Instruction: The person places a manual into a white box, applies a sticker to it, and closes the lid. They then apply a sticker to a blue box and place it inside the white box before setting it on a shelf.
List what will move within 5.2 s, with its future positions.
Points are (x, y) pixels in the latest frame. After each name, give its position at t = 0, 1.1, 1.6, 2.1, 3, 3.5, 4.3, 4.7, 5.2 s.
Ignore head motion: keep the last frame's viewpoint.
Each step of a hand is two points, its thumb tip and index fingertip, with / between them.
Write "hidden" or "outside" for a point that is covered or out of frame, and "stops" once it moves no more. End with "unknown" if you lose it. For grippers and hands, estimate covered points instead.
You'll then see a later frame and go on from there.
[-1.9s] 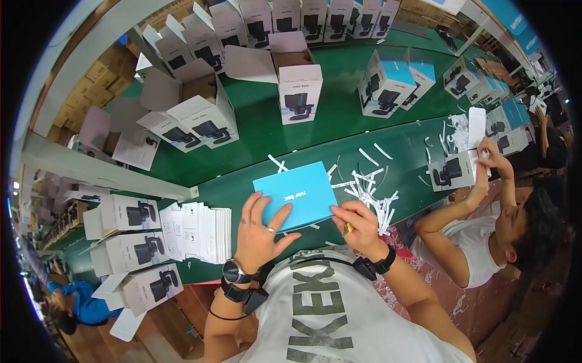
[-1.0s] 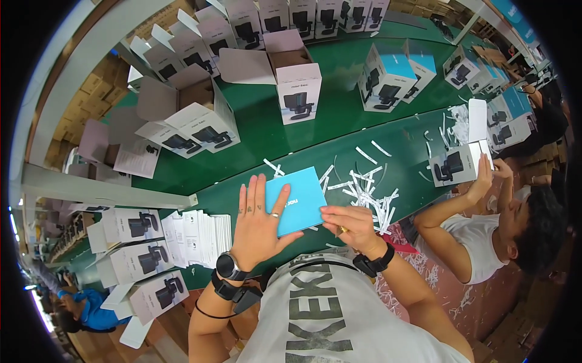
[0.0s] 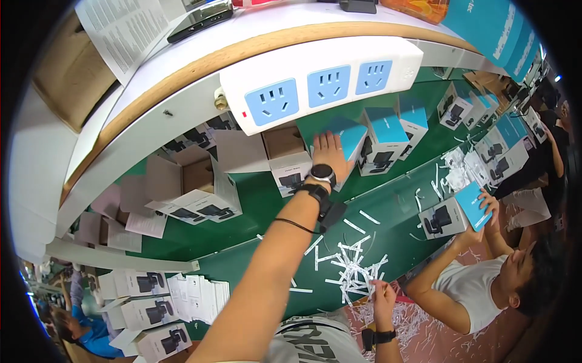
white product box with blue lid: (344, 148) (360, 164) stops
white product box with blue lid: (289, 163) (270, 277) (251, 287) (251, 287) (255, 283) (256, 284) (257, 284) (260, 284) (254, 283)
folded white paper manual: hidden (186, 298) (172, 310) hidden hidden hidden hidden hidden hidden
small yellow knife: hidden hidden (338, 304) (325, 306) (295, 270) (299, 285) (305, 276) (301, 275) (280, 277)
left hand: (349, 158)/(338, 132) (192, 299)/(181, 293) (171, 310)/(172, 306) (223, 307)/(190, 288) (273, 309)/(257, 280) stops
right hand: (379, 284)/(372, 284) (299, 274)/(310, 252) (327, 308)/(326, 301) (322, 302)/(319, 297) (287, 270)/(291, 263) (286, 287)/(289, 277) (297, 279)/(298, 269) (291, 276)/(293, 266) (288, 286)/(289, 277)

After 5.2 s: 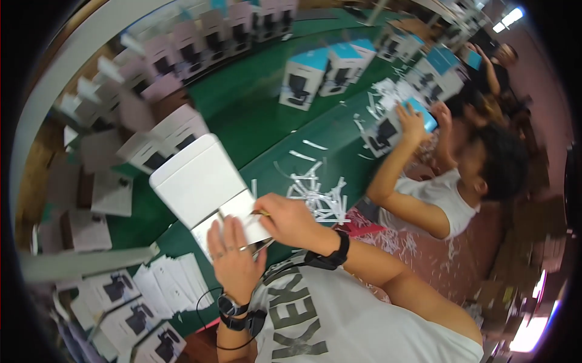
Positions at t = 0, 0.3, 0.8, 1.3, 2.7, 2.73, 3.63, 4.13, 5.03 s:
white product box with blue lid: (229, 227) (238, 222) (241, 223) (238, 222) (235, 245) (236, 246) (228, 250) (242, 229) (245, 228)
small yellow knife: (254, 205) (241, 210) (217, 219) (218, 225) (246, 244) (237, 248) (284, 210) (294, 241) (294, 247)
left hand: (260, 249)/(235, 221) (259, 247)/(243, 220) (261, 249)/(251, 228) (264, 253)/(257, 233) (243, 263)/(241, 250) (242, 263)/(241, 251) (234, 265)/(209, 240) (254, 257)/(235, 237) (271, 254)/(255, 219)
right hand: (265, 215)/(264, 204) (320, 200)/(323, 192) (216, 225)/(213, 219) (214, 232)/(209, 226) (246, 254)/(237, 243) (239, 255)/(229, 246) (259, 236)/(257, 226) (277, 244)/(271, 231) (282, 245)/(272, 238)

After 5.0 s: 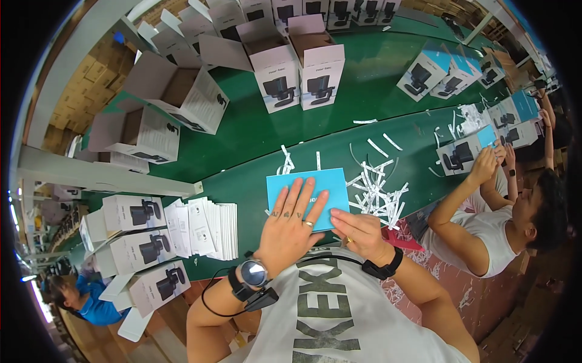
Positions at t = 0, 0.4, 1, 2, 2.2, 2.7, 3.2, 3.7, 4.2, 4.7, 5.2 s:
white product box with blue lid: (307, 200) (309, 198) (317, 193) (226, 109) (216, 110) stops
white product box with blue lid: (276, 74) (276, 74) (276, 74) (276, 74) (276, 74) (274, 83) (297, 165) (325, 172) (308, 176) (299, 181) (295, 179)
small yellow knife: (348, 239) (351, 235) (360, 222) hidden hidden hidden hidden hidden (360, 198) (352, 191) (343, 182)
left hand: (321, 237)/(323, 195) (324, 230)/(323, 191) (313, 226)/(299, 171) (227, 112)/(207, 88) (257, 87)/(241, 64) (283, 114)/(290, 109) (255, 200)/(259, 193) (195, 228)/(181, 227) (184, 231)/(170, 220) (262, 208)/(226, 185) (305, 208)/(292, 166)
right hand: (335, 231)/(331, 221) (335, 229)/(334, 217) (343, 218)/(340, 209) (348, 177)/(341, 178) (358, 193)/(352, 194) (361, 204)/(356, 202) (342, 147)/(345, 128) (362, 172)/(368, 156) (341, 190)/(350, 178) (354, 203)/(354, 188) (329, 180)/(335, 165)

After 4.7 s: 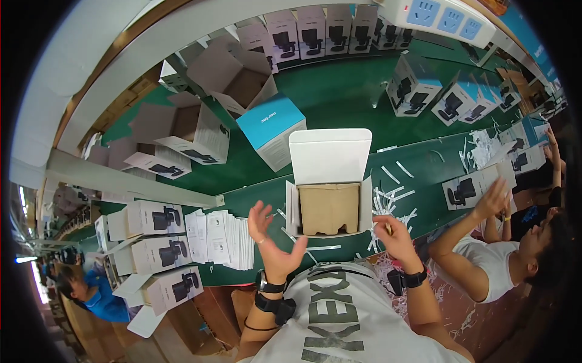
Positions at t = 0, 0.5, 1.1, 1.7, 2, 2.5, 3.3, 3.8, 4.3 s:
white product box with blue lid: (329, 209) (326, 206) (327, 206) (329, 206) (329, 205) (309, 211) (317, 212) (304, 221) (297, 226)
small yellow knife: (372, 219) (365, 211) (376, 202) (393, 219) (351, 196) (292, 204) (375, 183) (343, 224) (284, 225)
left hand: (293, 229)/(264, 206) (331, 232)/(325, 195) (333, 239)/(341, 200) (335, 239)/(340, 203) (334, 237)/(341, 211) (314, 244)/(322, 227) (313, 248)/(324, 220) (309, 251)/(305, 230) (304, 255)/(304, 235)
right hand: (372, 230)/(373, 216) (353, 208)/(359, 195) (365, 201)/(369, 195) (384, 220)/(390, 212) (347, 197)/(347, 191) (287, 205)/(288, 198) (357, 183)/(363, 168) (336, 231)/(331, 221) (282, 235)/(276, 230)

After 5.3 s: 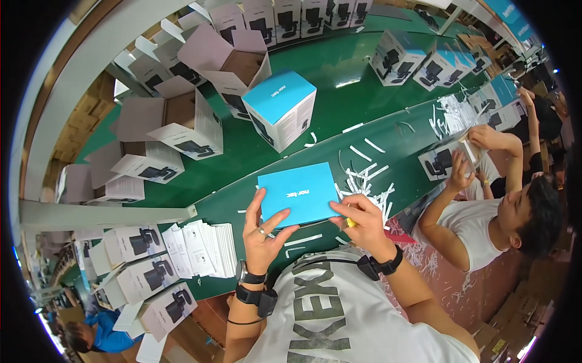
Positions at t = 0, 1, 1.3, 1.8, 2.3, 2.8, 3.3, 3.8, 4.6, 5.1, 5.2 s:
white product box with blue lid: (280, 110) (280, 110) (280, 110) (280, 110) (365, 71) (395, 60) (421, 54) stops
white product box with blue lid: (298, 194) (303, 195) (306, 192) (296, 184) (334, 96) (378, 75) (373, 78) stops
white product box with blue lid: (242, 77) (242, 77) (242, 77) (242, 77) (242, 77) (242, 77) (290, 59) (315, 167) (291, 191) (286, 195) (286, 195)
small yellow knife: (350, 222) (349, 226) (349, 218) hidden hidden hidden hidden hidden (350, 204) (349, 218) (348, 215)
left hand: (298, 231)/(291, 213) (325, 225)/(326, 185) (318, 222)/(318, 179) (290, 220)/(278, 175) (336, 116)/(322, 83) (382, 91)/(368, 67) (292, 58)/(287, 54) (282, 207)/(288, 192) (203, 256)/(195, 250) (259, 223)/(232, 206) (263, 219)/(229, 199)
right hand: (333, 225)/(333, 206) (337, 221)/(331, 210) (333, 217)/(331, 205) (342, 199)/(339, 191) (346, 194)/(340, 194) (355, 193)/(350, 195) (354, 184)/(351, 188) (353, 156)/(353, 142) (336, 212)/(335, 203) (343, 223)/(337, 219) (342, 210)/(336, 205)

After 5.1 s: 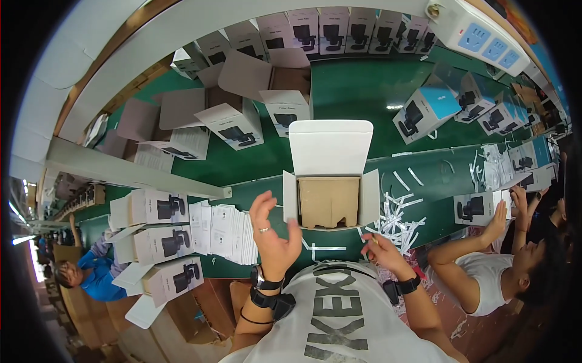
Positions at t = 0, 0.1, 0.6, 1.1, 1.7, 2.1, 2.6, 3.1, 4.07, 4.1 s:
white product box with blue lid: (329, 201) (329, 201) (328, 196) (328, 197) (329, 199) (317, 200) (317, 200) (312, 201) (294, 208) (294, 211)
small yellow knife: (374, 240) (374, 237) (377, 219) (379, 195) (336, 187) (304, 182) (291, 187) (389, 173) (322, 228) (324, 230)
left hand: (295, 220)/(275, 197) (299, 218)/(273, 190) (343, 229)/(342, 188) unknown
right hand: (368, 243)/(362, 239) (371, 231)/(366, 225) (363, 196)/(367, 185) (366, 194)/(370, 189) (393, 218)/(398, 209) (301, 186)/(302, 178) (287, 194)/(288, 185) (372, 170)/(376, 161) (310, 238)/(305, 223) (307, 240)/(302, 227)

